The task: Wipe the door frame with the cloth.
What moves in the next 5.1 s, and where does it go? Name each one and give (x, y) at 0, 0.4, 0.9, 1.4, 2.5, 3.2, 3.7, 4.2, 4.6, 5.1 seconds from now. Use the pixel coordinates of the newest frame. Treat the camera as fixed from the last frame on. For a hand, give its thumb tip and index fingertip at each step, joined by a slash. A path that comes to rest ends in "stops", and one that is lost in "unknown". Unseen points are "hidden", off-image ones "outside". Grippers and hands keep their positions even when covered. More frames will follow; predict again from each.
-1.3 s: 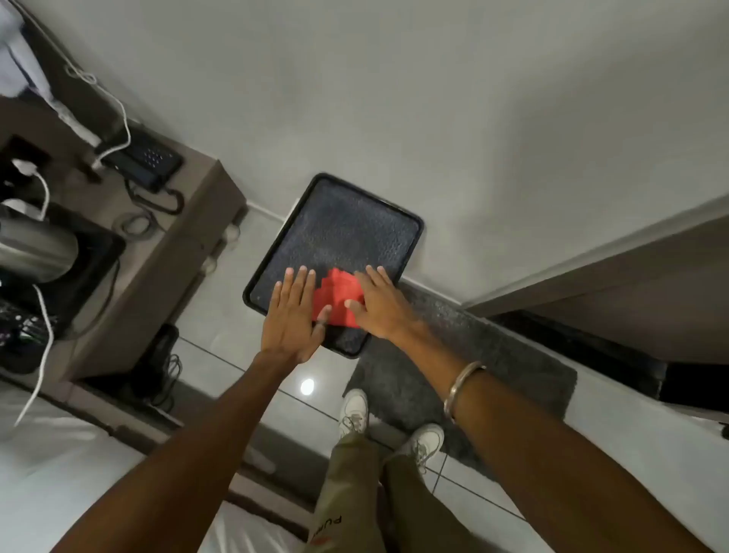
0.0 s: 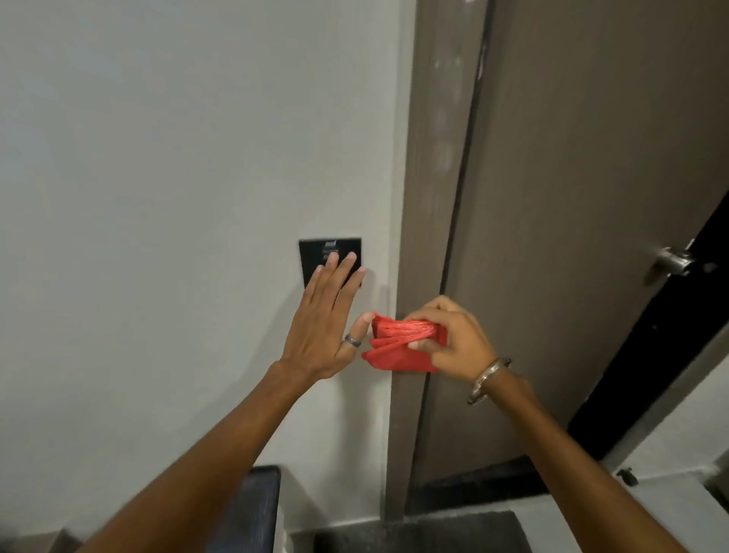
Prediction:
red cloth: (404, 344) (414, 283) (423, 223) (434, 156) outside outside outside outside hidden outside
left hand: (364, 304)/(356, 260) (384, 253)/(375, 208) (360, 161)/(345, 99) (359, 130)/(341, 61) outside outside outside outside outside outside
right hand: (415, 341)/(407, 320) (422, 268)/(423, 258) (384, 232)/(413, 190) (397, 158)/(424, 104) outside outside outside unknown

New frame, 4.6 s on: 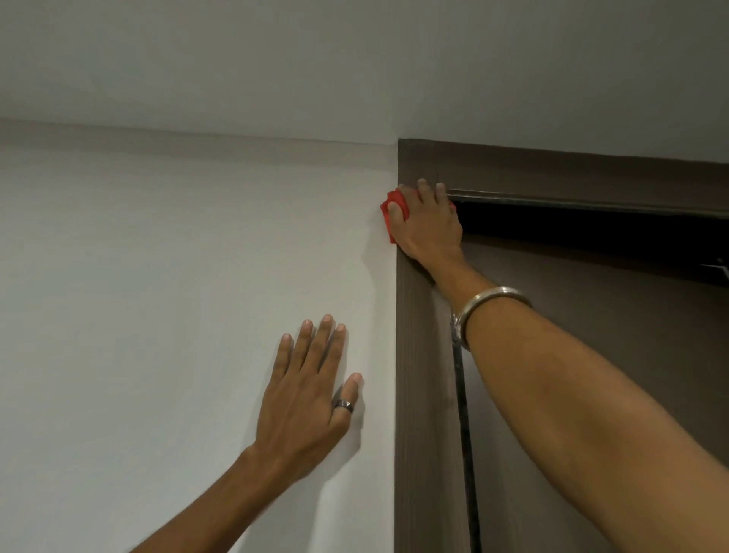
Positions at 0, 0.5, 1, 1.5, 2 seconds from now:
red cloth: (412, 214) (420, 418) outside outside outside
left hand: (353, 380)/(336, 325) (359, 486)/(336, 417) outside/(323, 541) outside/(321, 549) outside
right hand: (394, 209)/(406, 190) (387, 418)/(404, 369) outside outside/(417, 506) outside

